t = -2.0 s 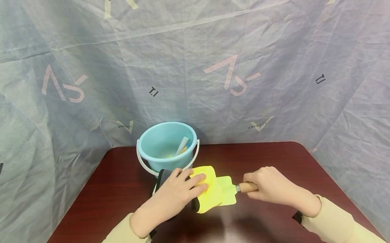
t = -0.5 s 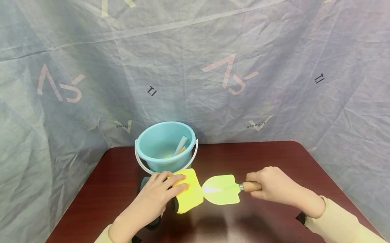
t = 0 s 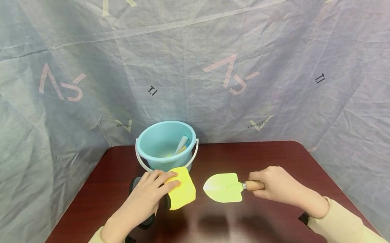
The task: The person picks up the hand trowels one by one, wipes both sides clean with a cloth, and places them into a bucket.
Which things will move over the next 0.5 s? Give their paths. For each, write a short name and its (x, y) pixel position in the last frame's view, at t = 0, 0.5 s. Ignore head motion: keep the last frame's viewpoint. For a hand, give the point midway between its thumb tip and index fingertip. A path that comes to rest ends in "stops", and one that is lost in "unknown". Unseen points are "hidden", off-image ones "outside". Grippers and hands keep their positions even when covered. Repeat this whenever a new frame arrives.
yellow and dark gray cloth: (174, 194) (174, 184)
left hand: (168, 187) (169, 176)

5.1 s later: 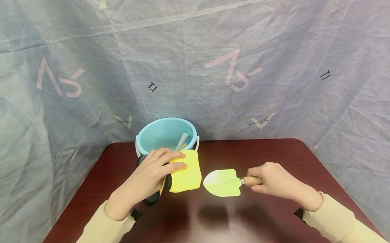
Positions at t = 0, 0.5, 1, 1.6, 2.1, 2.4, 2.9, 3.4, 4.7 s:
yellow and dark gray cloth: (177, 176) (193, 175) (207, 178) (211, 184) (210, 183) (208, 183) (204, 182) (198, 182) (181, 184)
left hand: (177, 167) (189, 166) (206, 169) (210, 177) (209, 175) (207, 174) (203, 174) (196, 173) (176, 179)
right hand: (255, 185) (251, 182) (246, 184) (244, 184) (245, 182) (246, 182) (249, 181) (253, 181) (260, 179)

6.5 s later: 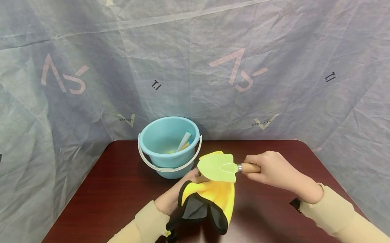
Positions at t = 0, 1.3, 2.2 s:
yellow and dark gray cloth: (208, 194) (208, 203) (196, 197)
left hand: (212, 173) (220, 183) (208, 179)

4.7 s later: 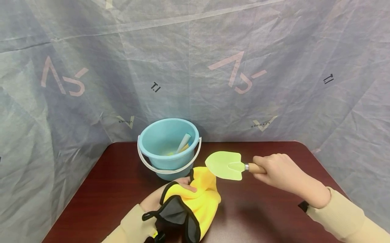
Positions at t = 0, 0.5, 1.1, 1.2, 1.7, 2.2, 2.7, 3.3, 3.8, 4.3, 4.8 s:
yellow and dark gray cloth: (193, 202) (209, 202) (214, 203) (215, 203) (212, 202) (201, 197) (189, 193) (183, 194) (177, 195) (174, 196) (186, 197)
left hand: (202, 190) (217, 187) (223, 183) (224, 183) (222, 180) (211, 173) (201, 172) (195, 178) (188, 184) (187, 180) (195, 184)

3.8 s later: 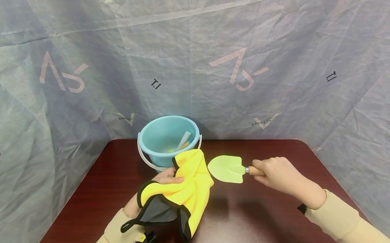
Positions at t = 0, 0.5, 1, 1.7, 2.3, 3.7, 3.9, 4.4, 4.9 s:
light green hand trowel with wooden handle: (232, 169) (233, 168) (229, 164) (219, 164) (219, 164) (224, 166) (225, 167) stops
yellow and dark gray cloth: (177, 194) (175, 194) (187, 195) (206, 197) (207, 195) (195, 194) (191, 194) (185, 196) (179, 197)
left hand: (188, 182) (187, 179) (195, 182) (217, 181) (219, 178) (205, 175) (203, 176) (196, 177) (192, 177)
right hand: (261, 173) (264, 172) (259, 169) (248, 168) (246, 169) (253, 169) (254, 170) stops

